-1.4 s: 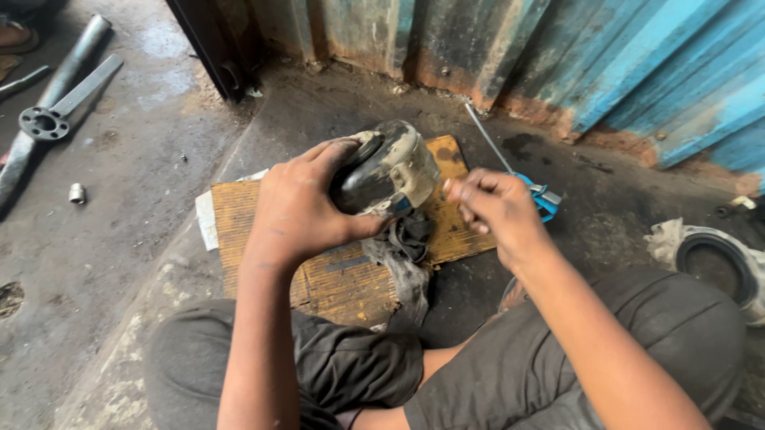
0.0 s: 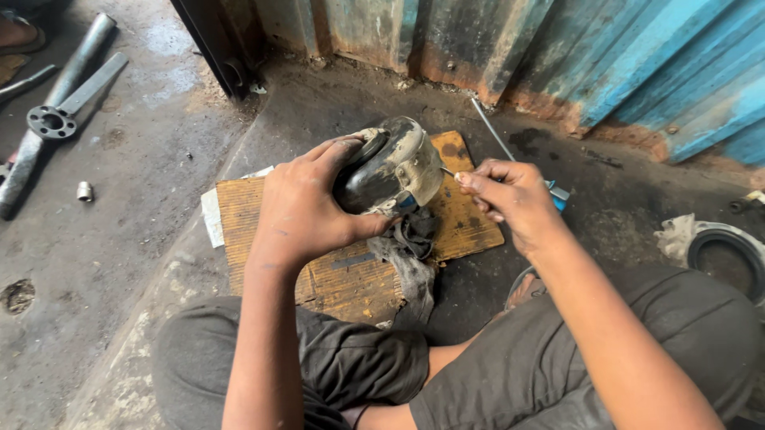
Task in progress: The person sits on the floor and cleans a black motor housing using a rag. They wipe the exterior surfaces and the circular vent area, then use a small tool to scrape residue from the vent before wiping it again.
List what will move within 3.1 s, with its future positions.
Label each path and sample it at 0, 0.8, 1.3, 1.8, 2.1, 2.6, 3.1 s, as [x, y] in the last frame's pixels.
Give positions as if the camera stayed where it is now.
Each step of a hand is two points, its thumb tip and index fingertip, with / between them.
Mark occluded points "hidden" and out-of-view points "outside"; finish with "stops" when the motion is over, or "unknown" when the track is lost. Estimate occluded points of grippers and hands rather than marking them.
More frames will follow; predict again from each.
small metal scraping tool: [451, 173] [447, 170] [446, 174] [414, 203] [444, 180] [463, 159] [466, 140]
right hand: [462, 182]/[462, 194] [458, 178]/[460, 194] [456, 179]/[461, 192] [435, 206]/[437, 213] [461, 189]/[463, 191] [469, 172]/[470, 176] [471, 150]/[472, 178]

